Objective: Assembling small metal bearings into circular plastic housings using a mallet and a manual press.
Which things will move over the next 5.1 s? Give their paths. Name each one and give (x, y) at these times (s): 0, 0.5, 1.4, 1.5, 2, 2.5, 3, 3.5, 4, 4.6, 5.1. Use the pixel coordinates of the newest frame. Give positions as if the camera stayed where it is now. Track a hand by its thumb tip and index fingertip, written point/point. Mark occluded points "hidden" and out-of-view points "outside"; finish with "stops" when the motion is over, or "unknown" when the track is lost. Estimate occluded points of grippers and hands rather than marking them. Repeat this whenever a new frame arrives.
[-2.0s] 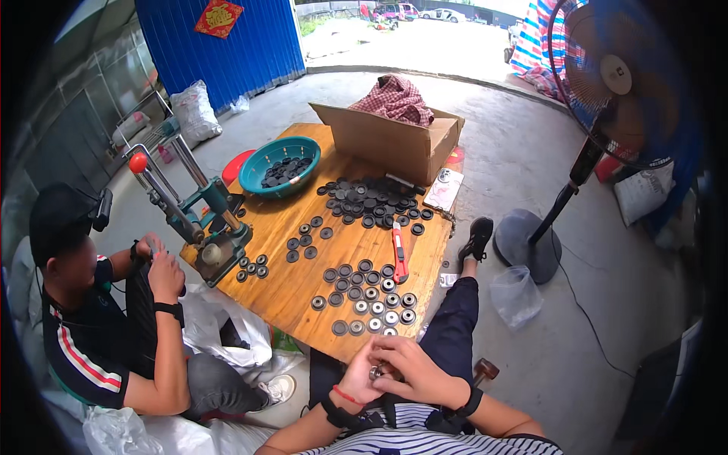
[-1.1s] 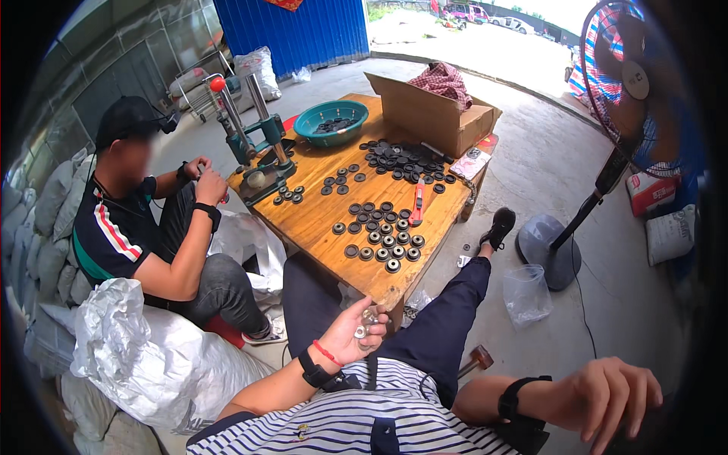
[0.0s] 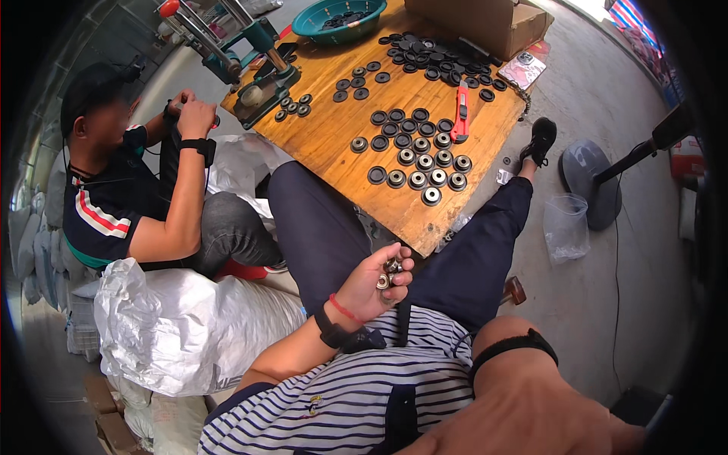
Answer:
handful of metal bearings: (389, 273) (409, 227) (386, 158) (386, 159) (394, 164) (394, 168) (394, 166) (394, 168) (381, 172) (337, 151) (341, 154)
left hand: (396, 245)/(406, 255) (394, 204)/(412, 210) (373, 148)/(401, 138) (374, 148)/(403, 140) (383, 153)/(416, 149) (381, 154)/(413, 147) (379, 148)/(420, 152) (380, 148)/(419, 151) (374, 156)/(408, 149) (312, 140)/(354, 133) unknown

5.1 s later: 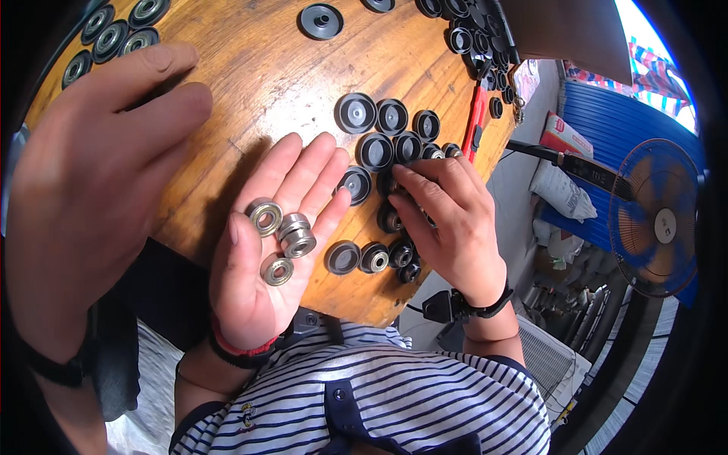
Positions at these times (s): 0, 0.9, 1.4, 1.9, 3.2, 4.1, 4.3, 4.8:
handful of metal bearings: (295, 256) (335, 287) (258, 240) (289, 249) (288, 247) hidden hidden hidden
small metal bearing: hidden (352, 241) (360, 187) stops
right hand: (401, 201)/(400, 170) (365, 254)/(371, 213) (362, 211)/(380, 180) (342, 250)/(352, 206) (370, 210)/(372, 163) (373, 132)/(376, 100) stops

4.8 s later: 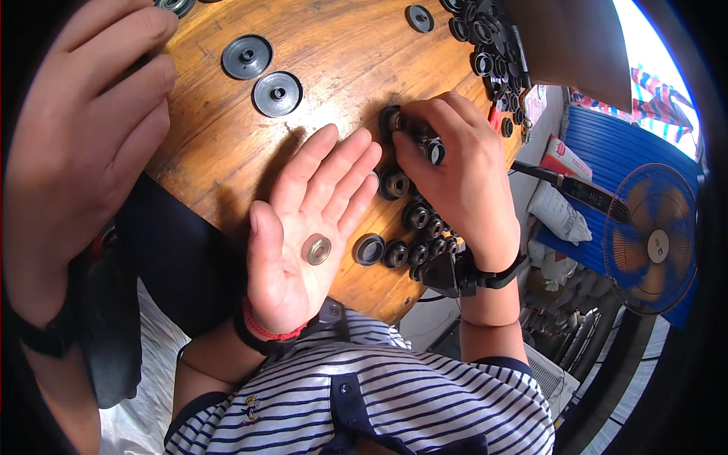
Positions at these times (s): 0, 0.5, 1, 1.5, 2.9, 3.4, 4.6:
red utility knife: (494, 116) (494, 116) (494, 116) (494, 116) (484, 147) (459, 342) (432, 327)
black plastic housing: hidden hidden hidden hidden (384, 281) (411, 305) (416, 309)
small metal bearing: (315, 250) (316, 253) (434, 119) (431, 124) stops
right hand: (406, 138)/(410, 111) (360, 238)/(360, 198) (436, 140)/(444, 116) (436, 142)/(440, 117) (483, 138)/(501, 131) (424, 330)/(445, 315) (393, 332)/(417, 301)

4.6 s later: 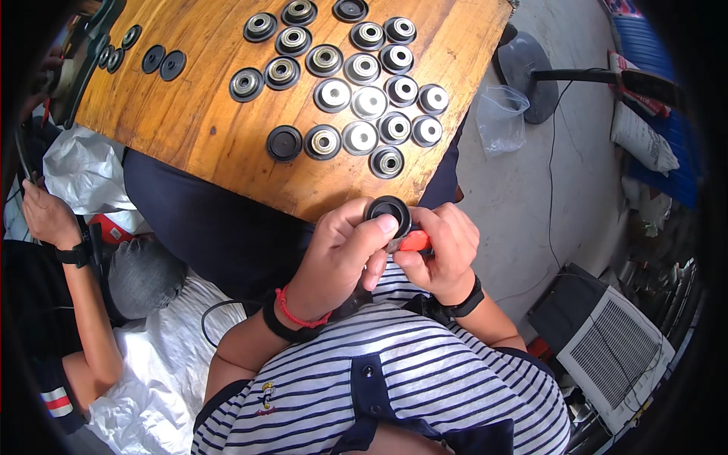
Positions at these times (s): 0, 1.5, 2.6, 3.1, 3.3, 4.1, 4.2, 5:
red utility knife: (414, 241) (414, 252) (412, 250) (415, 258) (411, 255) (397, 244) (398, 241) (411, 190)
black plastic housing: (388, 216) (381, 231) (383, 236) (393, 242) (391, 242) (362, 236) (367, 239) (367, 202)
left hand: (384, 217)/(393, 238) (379, 229)/(382, 251) (374, 230)/(375, 255) (379, 236)/(385, 259) (375, 239)/(386, 258) (350, 230)/(361, 249) (357, 233)/(357, 255) (374, 200)/(353, 201)
right hand: (378, 256)/(409, 213) (386, 275)/(402, 222) (384, 270)/(401, 224) (394, 281)/(403, 230) (386, 279)/(400, 228) (373, 269)/(382, 216) (373, 264)/(384, 213) (389, 191)/(396, 188)

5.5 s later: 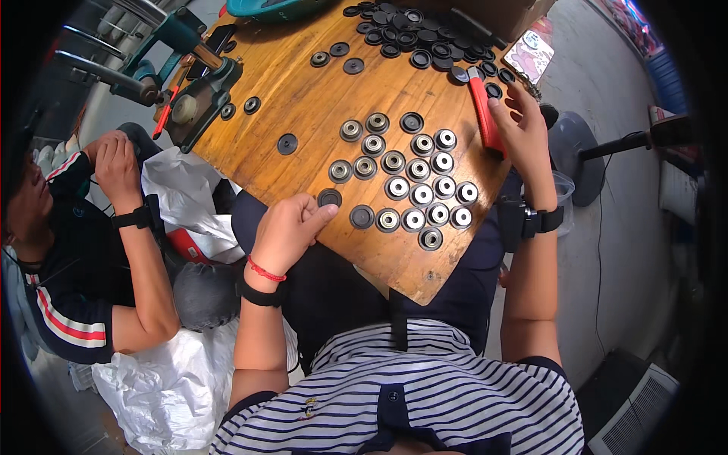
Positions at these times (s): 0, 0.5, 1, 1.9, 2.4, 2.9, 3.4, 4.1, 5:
black plastic housing: (329, 200) (361, 186) stops
small metal bearing: hidden hidden hidden hidden hidden (396, 259) (368, 193) (366, 191) (363, 183)
small metal bearing: hidden hidden hidden hidden hidden hidden (315, 197) (313, 193) (396, 217)
left hand: (326, 207)/(308, 222) (335, 210)/(332, 190) (334, 228)/(326, 214) (352, 218)/(356, 203) (405, 254)/(431, 237) (391, 259)/(417, 253) (318, 209)/(327, 181) (317, 207)/(319, 176) (367, 235)/(365, 195)

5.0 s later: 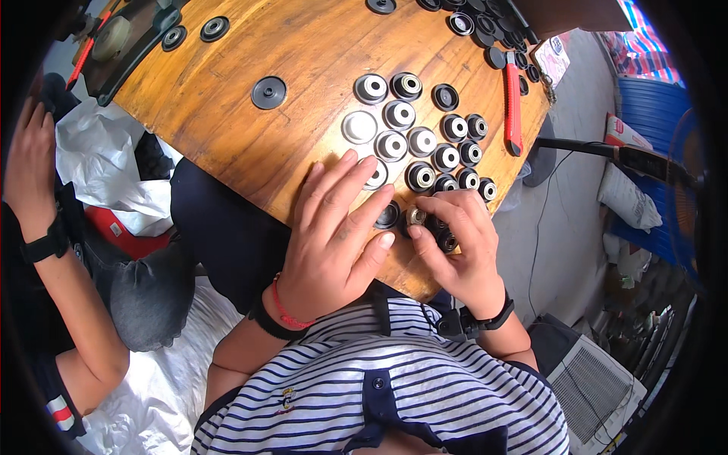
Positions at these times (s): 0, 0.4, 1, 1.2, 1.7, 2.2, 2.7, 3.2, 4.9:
small metal bearing: (416, 216) (390, 215) (382, 212) stops
left hand: (379, 237)/(384, 186) (373, 235)/(380, 172) (368, 233)/(375, 172) (366, 239)/(371, 181) (357, 239)/(380, 206) (388, 218)/(397, 159) (367, 232)/(371, 168) (375, 213)/(379, 156) (380, 174)/(371, 139)
right hand: (415, 230)/(424, 203) (392, 233)/(392, 207) (386, 231)/(386, 206) (420, 215)/(437, 172) (535, 149)/(547, 137) (397, 156)/(387, 150) (381, 159)/(373, 154) (362, 151)/(356, 147) (459, 113)/(459, 91)

